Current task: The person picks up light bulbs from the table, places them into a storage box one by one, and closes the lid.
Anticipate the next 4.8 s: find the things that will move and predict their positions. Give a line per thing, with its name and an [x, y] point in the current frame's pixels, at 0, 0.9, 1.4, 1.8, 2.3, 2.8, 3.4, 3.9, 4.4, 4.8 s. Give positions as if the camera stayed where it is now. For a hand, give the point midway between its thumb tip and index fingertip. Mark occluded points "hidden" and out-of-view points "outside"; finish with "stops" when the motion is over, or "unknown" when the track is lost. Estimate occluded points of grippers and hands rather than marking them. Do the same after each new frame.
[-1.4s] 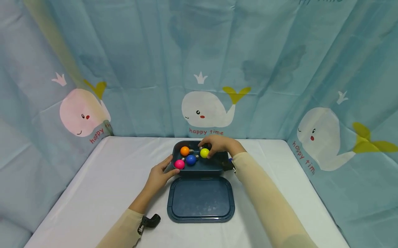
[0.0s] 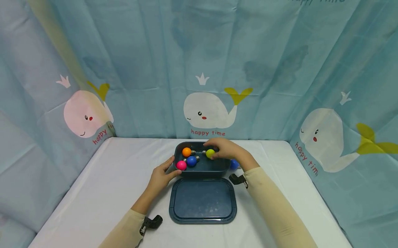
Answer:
blue light bulb: [234, 165] [234, 165] [234, 165] [234, 165] [234, 165] [234, 165] [235, 165] [235, 161] [237, 156] [236, 151]
right hand: [203, 153] [220, 161] [231, 157] [236, 161] [236, 167] [236, 168] [236, 167] [238, 164] [240, 159] [239, 153]

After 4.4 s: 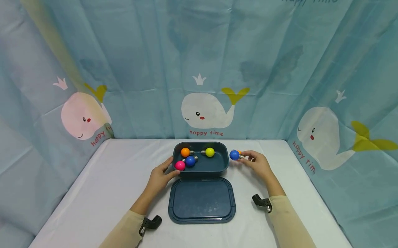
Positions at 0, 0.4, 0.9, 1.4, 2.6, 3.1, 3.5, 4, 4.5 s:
blue light bulb: [234, 155] [234, 150] [227, 150] [221, 147] [207, 155] [205, 161] [203, 163] stops
right hand: [238, 158] [237, 153] [231, 150] [223, 144] [205, 151] [201, 155] [199, 157] [198, 158] [199, 154]

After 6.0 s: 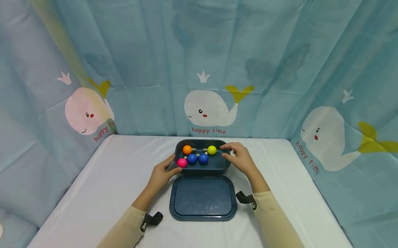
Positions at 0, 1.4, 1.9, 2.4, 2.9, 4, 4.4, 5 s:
orange light bulb: hidden [240, 154] [240, 154] [241, 154] [242, 151] [236, 142] [229, 143] [221, 142]
right hand: [218, 151] [238, 154] [239, 154] [240, 154] [241, 152] [234, 143] [227, 143] [219, 142]

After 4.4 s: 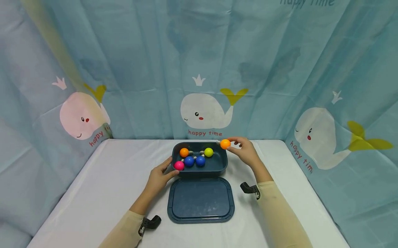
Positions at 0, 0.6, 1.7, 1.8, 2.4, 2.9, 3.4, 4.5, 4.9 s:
orange light bulb: [225, 144] [218, 144] [207, 154] [208, 154] [211, 160] [209, 162] [213, 165] [215, 168] [215, 168]
right hand: [224, 144] [215, 144] [203, 153] [204, 153] [207, 159] [205, 162] [205, 161] [211, 157] [215, 157]

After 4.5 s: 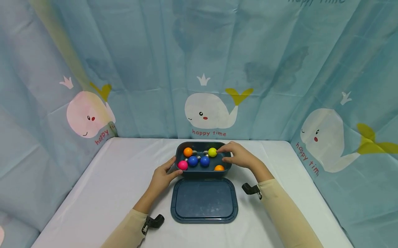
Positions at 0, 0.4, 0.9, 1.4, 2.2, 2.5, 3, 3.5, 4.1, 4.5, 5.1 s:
dark blue box lid: [205, 200] [205, 200] [205, 200] [205, 200] [205, 200] [205, 200] [205, 200] [204, 200] [204, 194] [203, 185] [206, 175]
left hand: [174, 164] [174, 164] [174, 164] [172, 168] [169, 189] [170, 193] [170, 199] [170, 198] [167, 192] [165, 184] [169, 189]
right hand: [215, 157] [219, 157] [223, 160] [227, 165] [232, 185] [232, 191] [232, 195] [231, 195] [233, 190] [231, 187] [236, 179]

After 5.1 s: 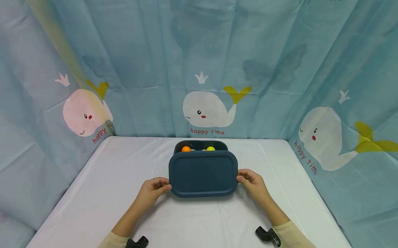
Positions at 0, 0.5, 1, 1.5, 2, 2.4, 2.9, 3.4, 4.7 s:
dark blue box lid: [203, 174] [202, 172] [203, 172] [203, 169] [203, 164] [203, 160] [203, 157] stops
left hand: [166, 188] [164, 182] [165, 182] [164, 180] [166, 174] [167, 169] [168, 164] [169, 160] [170, 159]
right hand: [234, 178] [233, 174] [234, 177] [234, 175] [233, 169] [231, 165] [229, 162] [227, 158] unknown

